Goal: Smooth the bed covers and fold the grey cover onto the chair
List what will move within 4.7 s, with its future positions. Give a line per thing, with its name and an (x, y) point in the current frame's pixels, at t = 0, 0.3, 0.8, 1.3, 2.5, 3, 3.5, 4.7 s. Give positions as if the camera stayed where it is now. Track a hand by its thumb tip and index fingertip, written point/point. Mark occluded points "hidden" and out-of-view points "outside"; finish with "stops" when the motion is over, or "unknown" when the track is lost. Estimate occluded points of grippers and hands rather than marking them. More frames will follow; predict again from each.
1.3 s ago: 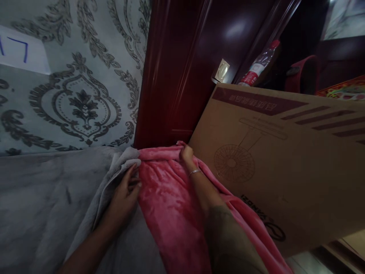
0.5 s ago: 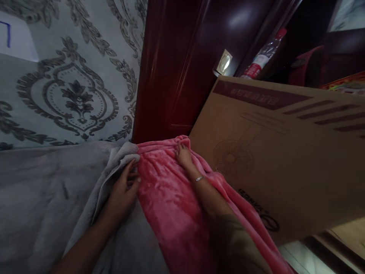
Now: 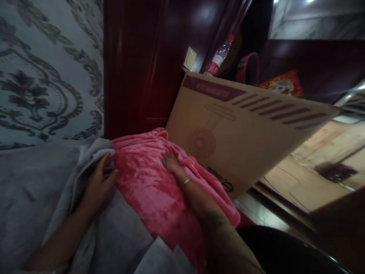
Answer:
pink fleece blanket: (157, 183) (161, 180) (163, 178) (163, 177) (161, 181) (165, 177) (169, 177) (175, 187)
grey plush cover: (60, 202) (71, 199) (76, 194) (76, 191) (70, 199) (89, 215) (87, 206) (37, 264)
left hand: (119, 169)/(110, 154) (120, 168)/(111, 152) (120, 168)/(111, 151) (120, 169)/(110, 151) (120, 167)/(111, 152) (126, 172)/(117, 152) unknown
right hand: (162, 159)/(160, 154) (193, 164)/(190, 158) (213, 173)/(210, 169) (208, 172)/(206, 169) (176, 172)/(177, 163) (198, 200)/(198, 189) (229, 196)/(227, 194) (184, 196)/(184, 183)

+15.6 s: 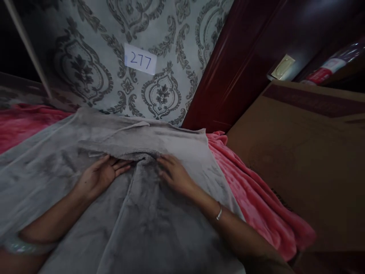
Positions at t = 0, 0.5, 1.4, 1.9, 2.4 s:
grey plush cover: (131, 190) (112, 200) (124, 187) (143, 182) (138, 182)
left hand: (113, 155)/(116, 153) (112, 156)/(112, 141) (118, 156)/(125, 158) stops
right hand: (160, 172)/(154, 161) (116, 244)/(111, 241) (197, 253)/(190, 232) outside (197, 207)/(184, 194)

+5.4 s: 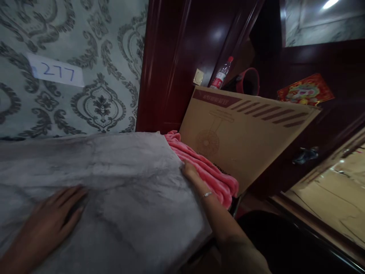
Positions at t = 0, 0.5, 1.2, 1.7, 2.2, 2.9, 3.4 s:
grey plush cover: (100, 198) (94, 195) (92, 200) (92, 209) (88, 196) (93, 190) (97, 187)
right hand: (182, 168)/(182, 162) (163, 145)/(162, 139) (134, 164)/(129, 155) (109, 189)/(105, 176) (110, 189)/(106, 175) (110, 187)/(106, 173) (130, 161)/(131, 152)

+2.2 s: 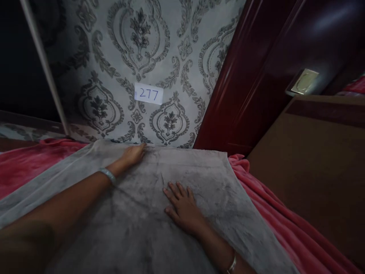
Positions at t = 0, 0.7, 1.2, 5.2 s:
grey plush cover: (145, 205) (158, 194) hidden hidden
left hand: (143, 152)/(145, 147) (158, 156)/(158, 152) (155, 174)/(157, 163) outside/(145, 243)
right hand: (164, 210)/(163, 189) (165, 209)/(164, 188) (186, 178)/(188, 167) outside/(213, 269)

